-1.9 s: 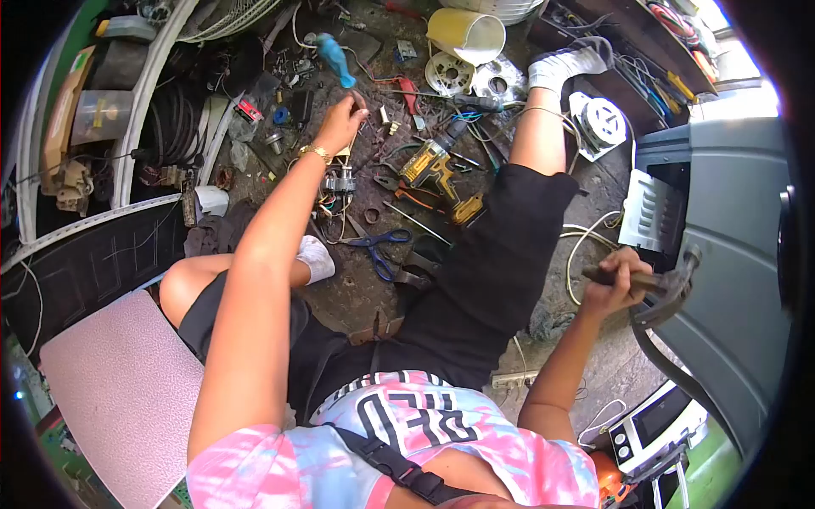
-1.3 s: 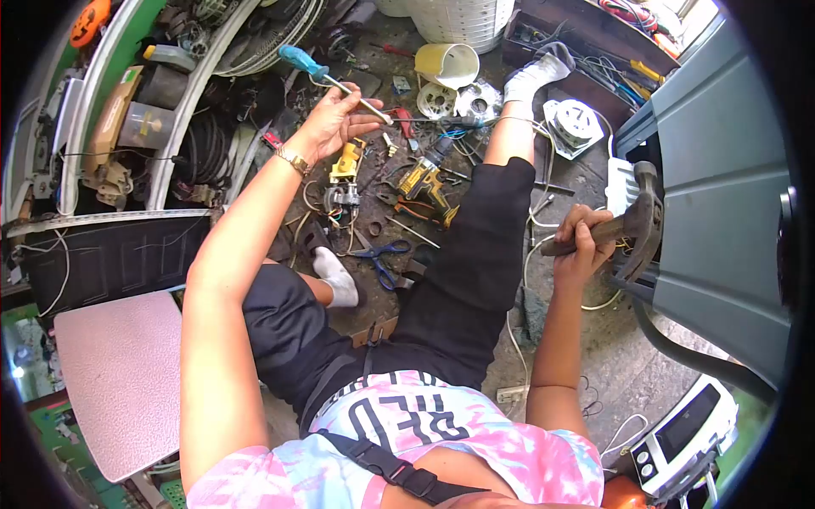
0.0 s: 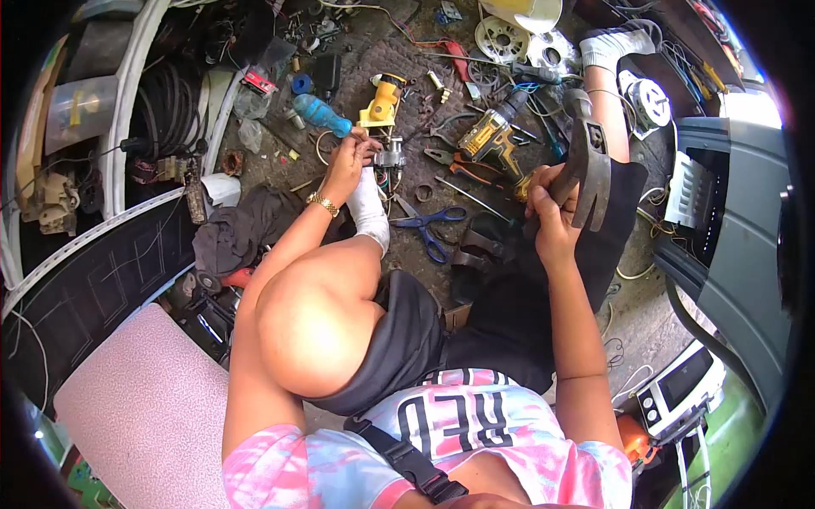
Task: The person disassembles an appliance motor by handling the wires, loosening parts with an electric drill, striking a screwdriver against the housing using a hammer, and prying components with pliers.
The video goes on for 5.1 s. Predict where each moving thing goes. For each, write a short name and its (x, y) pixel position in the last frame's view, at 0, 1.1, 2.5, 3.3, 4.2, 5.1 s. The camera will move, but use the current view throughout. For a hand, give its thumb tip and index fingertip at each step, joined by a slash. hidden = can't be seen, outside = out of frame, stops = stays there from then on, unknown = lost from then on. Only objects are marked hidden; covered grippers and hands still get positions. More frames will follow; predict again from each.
blue-handled screwdriver: (336, 123) (345, 129) (370, 134) (393, 138) (364, 124) (370, 131)
claw hammer: (576, 168) (536, 157) (514, 152) (427, 58) (503, 97) (474, 107)
left hand: (366, 142)/(367, 137) (369, 144)/(372, 141) (375, 151)/(379, 140) (378, 156)/(385, 139) (377, 146)/(380, 133) (379, 149)/(381, 140)
right hand: (534, 188)/(535, 189) (506, 184)/(509, 175) (496, 187)/(495, 174) (425, 121)/(436, 85) (498, 132)/(505, 131) (475, 139)/(487, 137)

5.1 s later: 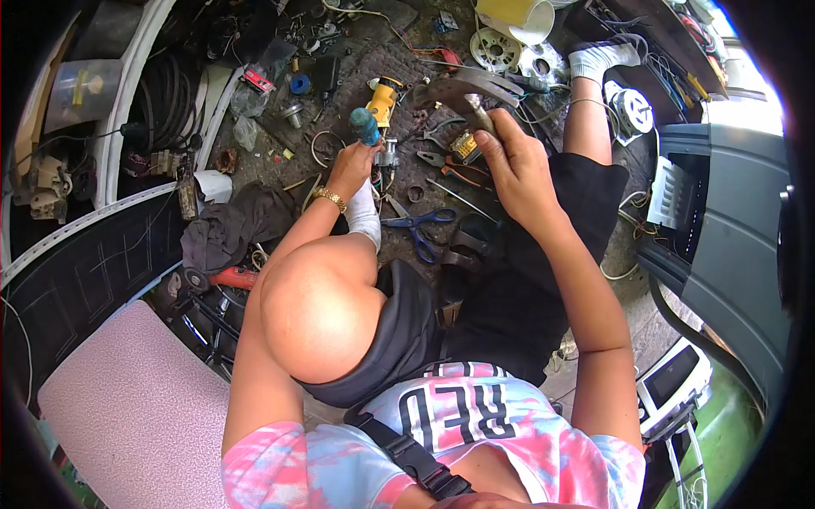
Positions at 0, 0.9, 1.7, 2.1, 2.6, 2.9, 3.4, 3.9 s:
blue-handled screwdriver: (368, 131) (369, 138) (367, 139) (372, 141) (386, 139) (393, 130) (364, 116) (364, 120)
claw hammer: (476, 106) (468, 111) (462, 114) (453, 114) (514, 11) (480, 88) (493, 95) (491, 96)
right hand: (477, 134)/(487, 133) (470, 140)/(478, 135) (466, 145)/(476, 139) (458, 146)/(470, 138) (453, 104)/(471, 79) (477, 124)/(484, 112) (488, 122)/(494, 128) (483, 124)/(487, 129)

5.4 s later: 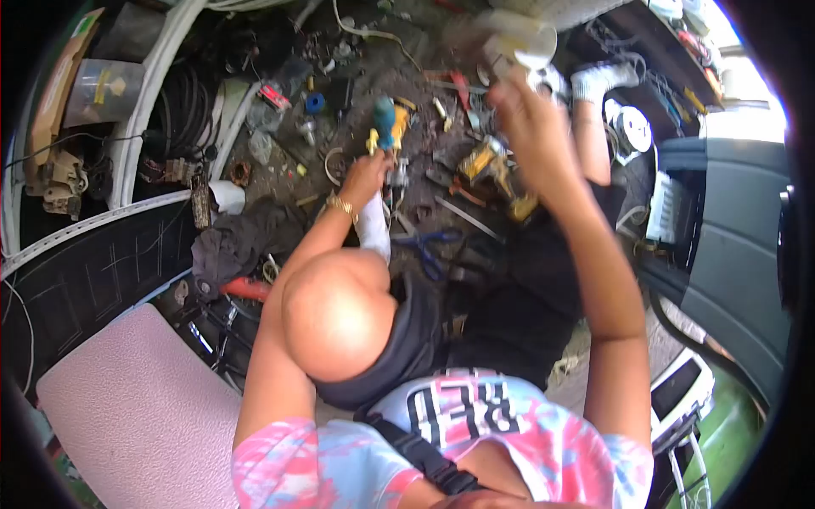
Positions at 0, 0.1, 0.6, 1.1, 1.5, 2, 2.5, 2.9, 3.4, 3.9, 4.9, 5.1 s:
claw hammer: (503, 61) (541, 39) (517, 87) (506, 94) (501, 95) (496, 97) (484, 95) (438, 54) (475, 47) (512, 44) (449, 41) (496, 43)
left hand: (386, 163)/(386, 158) (386, 156)/(386, 152) (388, 163)/(391, 154) (390, 161)/(391, 154) (388, 158)/(388, 150) (390, 158)/(391, 150) (391, 158)/(392, 150) (392, 160)/(396, 144) (391, 161)/(392, 155) stops
right hand: (496, 93)/(499, 98) (535, 64)/(534, 80) (511, 114)/(514, 123) (502, 120)/(506, 127) (498, 120)/(503, 129) (494, 120)/(500, 128) (486, 114)/(493, 123) (450, 63)/(463, 68) (519, 32)/(511, 38) (513, 62)/(512, 67) (455, 73)/(467, 68) (494, 55)/(498, 64)

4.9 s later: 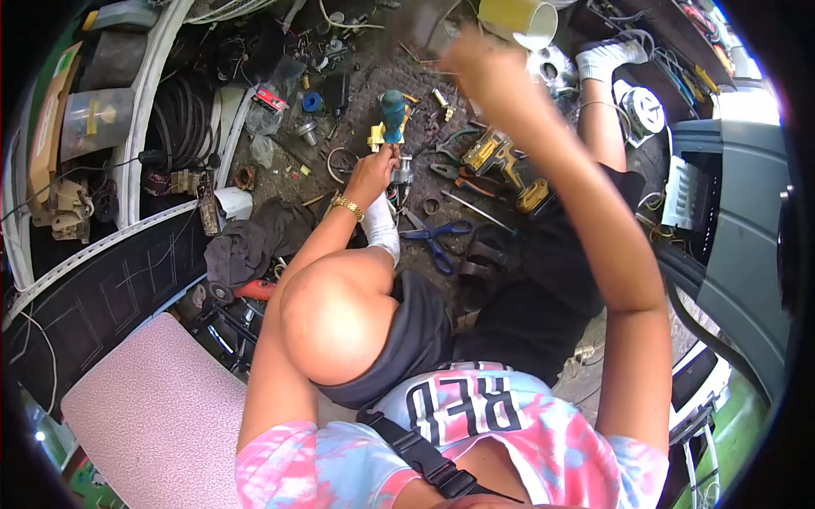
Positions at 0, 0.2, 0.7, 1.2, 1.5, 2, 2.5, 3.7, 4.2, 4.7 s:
blue-handled screwdriver: (393, 125) (391, 120) (378, 120) (385, 124) (388, 126) (330, 126) (350, 121) (355, 147) (373, 152) (365, 153)
claw hammer: (433, 32) (482, 30) (498, 40) (445, 58) (474, 48) (531, 33) (465, 167) (473, 180) (472, 174) (467, 130)
left hand: (392, 159)/(394, 151) (393, 158)/(396, 151) (390, 157)/(390, 150) (391, 159)/(391, 153) (391, 159)/(391, 152) (374, 140)/(374, 139) (374, 151)/(375, 147) (384, 164)/(382, 162) stops
right hand: (442, 66)/(457, 59) (479, 46)/(487, 53) (493, 62)/(502, 75) (454, 81)/(470, 86) (433, 3)/(453, 9) (520, 48)/(522, 53) (466, 184)/(471, 185) (470, 198)/(476, 198) (470, 193)/(477, 188) (468, 161)/(480, 149)

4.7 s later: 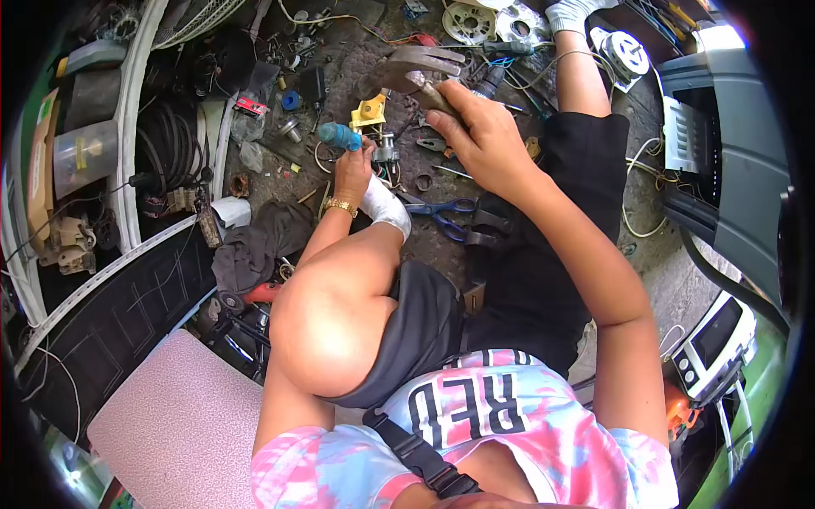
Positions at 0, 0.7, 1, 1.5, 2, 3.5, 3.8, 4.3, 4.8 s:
blue-handled screwdriver: (345, 139) (365, 132) (371, 131) (356, 121) (341, 116) (331, 118) (328, 124) (302, 119) (341, 103)
claw hammer: (424, 87) (414, 101) (390, 101) (439, 39) (462, 46) outside (450, 71) (454, 182) (466, 200)
left hand: (368, 147)/(366, 142) (374, 145)/(370, 136) (375, 146)/(374, 135) (370, 143)/(367, 139) (369, 143)/(365, 137) (366, 138)/(363, 134) (361, 140)/(356, 135) (346, 137)/(343, 132) (359, 136)/(341, 138)
right hand: (431, 117)/(443, 104) (432, 126)/(438, 109) (413, 115)/(428, 101) (443, 77)/(464, 69) (462, 74)/(478, 72) outside (453, 95)/(468, 89) (458, 191)/(462, 182) (394, 164)/(395, 162)

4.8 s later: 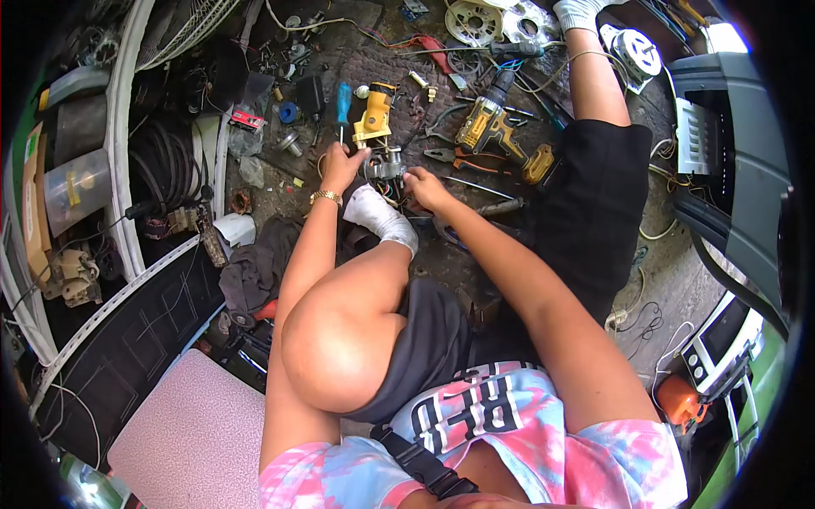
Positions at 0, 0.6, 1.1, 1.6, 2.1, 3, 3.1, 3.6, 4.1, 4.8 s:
blue-handled screwdriver: (343, 115) (315, 124) (308, 120) (303, 131) (313, 128) stops
appliance motor with yellow housing: (379, 143) (354, 147) (333, 144) (338, 136) (364, 134) (358, 147) (353, 147) (351, 148) (355, 146) (364, 141)
yellow and black cordless drill: (493, 130) (493, 130) (493, 130) (493, 130) (493, 130) (456, 177) (444, 194) (419, 215) (406, 220) (395, 229)
left hand: (363, 149)/(344, 151) (339, 160)/(327, 160) (326, 153)/(314, 158) (333, 152)/(322, 164) (353, 143)/(339, 148) (364, 154)/(367, 129) (368, 157)/(368, 132) (382, 154)/(373, 137) (372, 153)/(372, 137) (359, 154)/(363, 148)
right hand: (402, 178)/(402, 175) (381, 192)/(382, 174) (365, 194)/(364, 174) (362, 160)/(362, 150) (400, 154)/(403, 142) (433, 204)/(457, 167) (428, 208)/(451, 171) (431, 221)/(428, 188) (422, 221)/(408, 194) (410, 231)/(398, 201)

